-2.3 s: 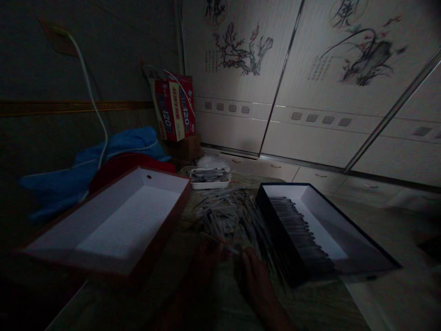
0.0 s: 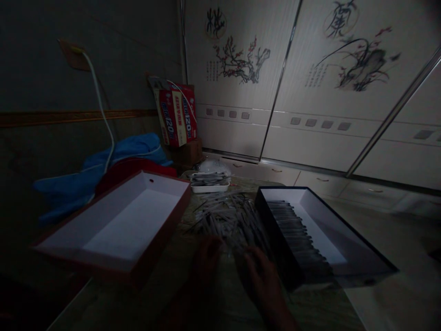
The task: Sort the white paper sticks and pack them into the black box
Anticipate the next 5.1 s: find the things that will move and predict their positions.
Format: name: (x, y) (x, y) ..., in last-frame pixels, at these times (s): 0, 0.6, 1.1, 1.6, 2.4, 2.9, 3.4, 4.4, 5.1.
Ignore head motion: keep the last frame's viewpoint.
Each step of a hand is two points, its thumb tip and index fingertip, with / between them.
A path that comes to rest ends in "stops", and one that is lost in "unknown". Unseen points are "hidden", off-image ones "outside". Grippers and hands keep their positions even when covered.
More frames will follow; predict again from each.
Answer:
translucent white stick: (236, 250) (235, 255) (233, 253) (234, 254) (223, 258) (220, 258) (246, 232) (284, 202) hidden
left hand: (221, 247)/(222, 243) (216, 245)/(216, 239) (220, 250)/(219, 240) (215, 243)/(220, 240) (213, 239)/(218, 244) (213, 238)/(218, 245) unknown
right hand: (247, 257)/(243, 251) (242, 262)/(238, 261) (242, 262)/(239, 261) (242, 261)/(239, 262) (227, 270)/(223, 275) (225, 263)/(222, 280) (256, 248)/(251, 241) (291, 207)/(286, 205) (253, 238)/(250, 235)

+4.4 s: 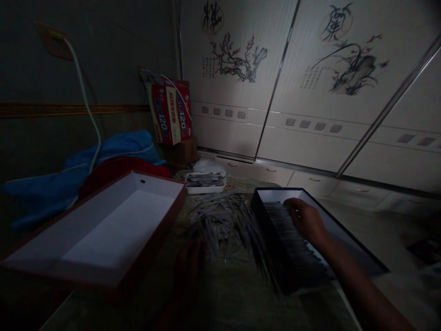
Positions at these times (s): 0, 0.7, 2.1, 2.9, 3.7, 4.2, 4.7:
thin dark-tipped stick: hidden hidden hidden (251, 244) (236, 252) (221, 253) hidden
left hand: (201, 239)/(205, 242) (204, 241)/(208, 248) (211, 243)/(212, 253) (203, 241)/(201, 242) (203, 243)/(201, 244) (208, 245)/(206, 246) (201, 244)/(199, 243)
right hand: (288, 209)/(283, 208) (250, 242)/(246, 238) (238, 230)/(239, 231) (246, 245)/(244, 244) (238, 260)/(237, 256) (225, 261)/(222, 256) (243, 239)/(240, 241)

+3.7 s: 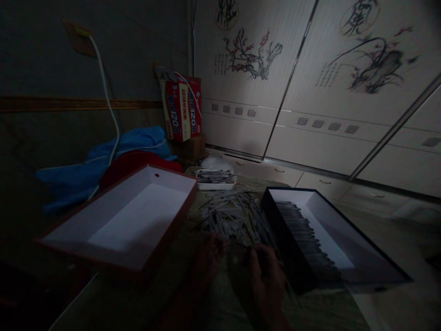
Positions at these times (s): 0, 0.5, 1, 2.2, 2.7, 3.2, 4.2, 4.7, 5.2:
translucent white stick: (218, 240) (220, 243) (217, 237) (218, 238) (220, 239) (223, 240) (224, 240) (228, 244) (227, 244)
thin dark-tipped stick: (251, 247) (235, 247) hidden hidden hidden hidden hidden hidden hidden
left hand: (216, 237)/(214, 237) (220, 239)/(219, 240) (214, 237)/(212, 236) (220, 236)/(217, 237) (223, 237)/(221, 238) (225, 237)/(225, 239) (229, 239)/(228, 241) stops
right hand: (254, 254)/(252, 250) (241, 255)/(236, 250) (255, 236)/(251, 238) (250, 245)/(246, 242) (249, 251)/(248, 253) (246, 256)/(244, 248) (245, 256)/(244, 252) (247, 253)/(243, 266) (246, 255)/(242, 265)

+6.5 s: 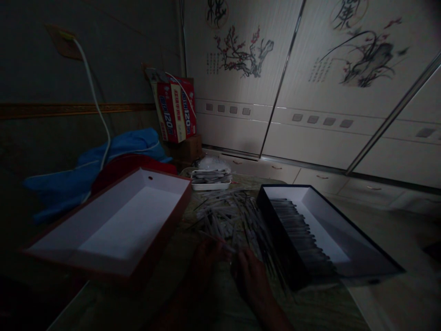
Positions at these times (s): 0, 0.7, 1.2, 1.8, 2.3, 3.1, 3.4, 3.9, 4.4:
translucent white stick: (220, 243) (221, 243) (223, 247) (257, 237) (253, 237) (238, 248) (230, 252) (225, 252) (223, 255)
left hand: (223, 241)/(223, 243) (222, 241)/(223, 244) (229, 251)/(228, 249) (241, 239)/(246, 238) (240, 238)/(244, 238) (213, 235)/(212, 230) (207, 235)/(208, 231) (214, 239)/(214, 235) (213, 238)/(217, 240)
right hand: (240, 256)/(237, 267) (240, 255)/(237, 268) (235, 260)/(229, 253) (264, 244)/(258, 241) (262, 245)/(258, 242) (244, 257)/(237, 251) (237, 264)/(231, 257) (232, 265)/(227, 262) (228, 270)/(225, 268)

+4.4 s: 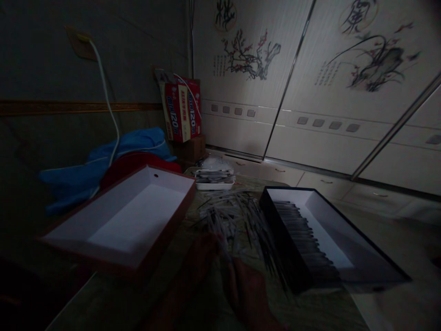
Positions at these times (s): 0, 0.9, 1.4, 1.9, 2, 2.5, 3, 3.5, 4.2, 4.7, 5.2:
translucent white stick: (226, 254) (226, 249) (304, 221) hidden hidden hidden hidden hidden hidden hidden hidden
translucent white stick: hidden hidden hidden hidden hidden hidden (222, 237) (215, 234) (210, 233) (213, 237) (213, 237)
thin dark-tipped stick: hidden hidden hidden hidden hidden hidden hidden hidden (260, 226) (243, 244) (233, 240)
left hand: (216, 236)/(221, 238) (218, 235)/(223, 240) (208, 228)/(213, 230) (209, 229)/(213, 232) (210, 229)/(213, 231) (214, 234)/(218, 237) (226, 249)/(231, 238) (221, 241)/(223, 237) (211, 233)/(210, 234) (214, 236)/(212, 236) (211, 237)/(211, 235)
right hand: (231, 268)/(227, 266) (231, 259)/(226, 270) (312, 227)/(303, 222) unknown

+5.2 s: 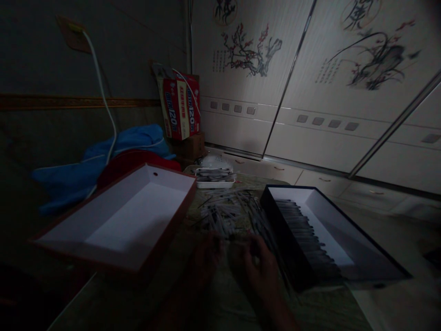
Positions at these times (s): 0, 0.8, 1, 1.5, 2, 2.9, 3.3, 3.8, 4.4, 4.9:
translucent white stick: (215, 236) (213, 236) (211, 235) (211, 236) (220, 238) (221, 237) (223, 240) (220, 238) (221, 239) (224, 241)
left hand: (213, 236)/(212, 234) (216, 235)/(214, 235) (213, 234)/(211, 234) (215, 233)/(212, 235) (223, 236)/(221, 238) (225, 236)/(224, 240) stops
right hand: (247, 245)/(243, 242) (253, 250)/(246, 243) (245, 241)/(238, 240) (237, 238)/(233, 237) (240, 253)/(240, 250) (239, 254)/(238, 258) (240, 254)/(238, 270) (239, 258)/(236, 260) (245, 248)/(238, 269) (241, 254)/(238, 269)

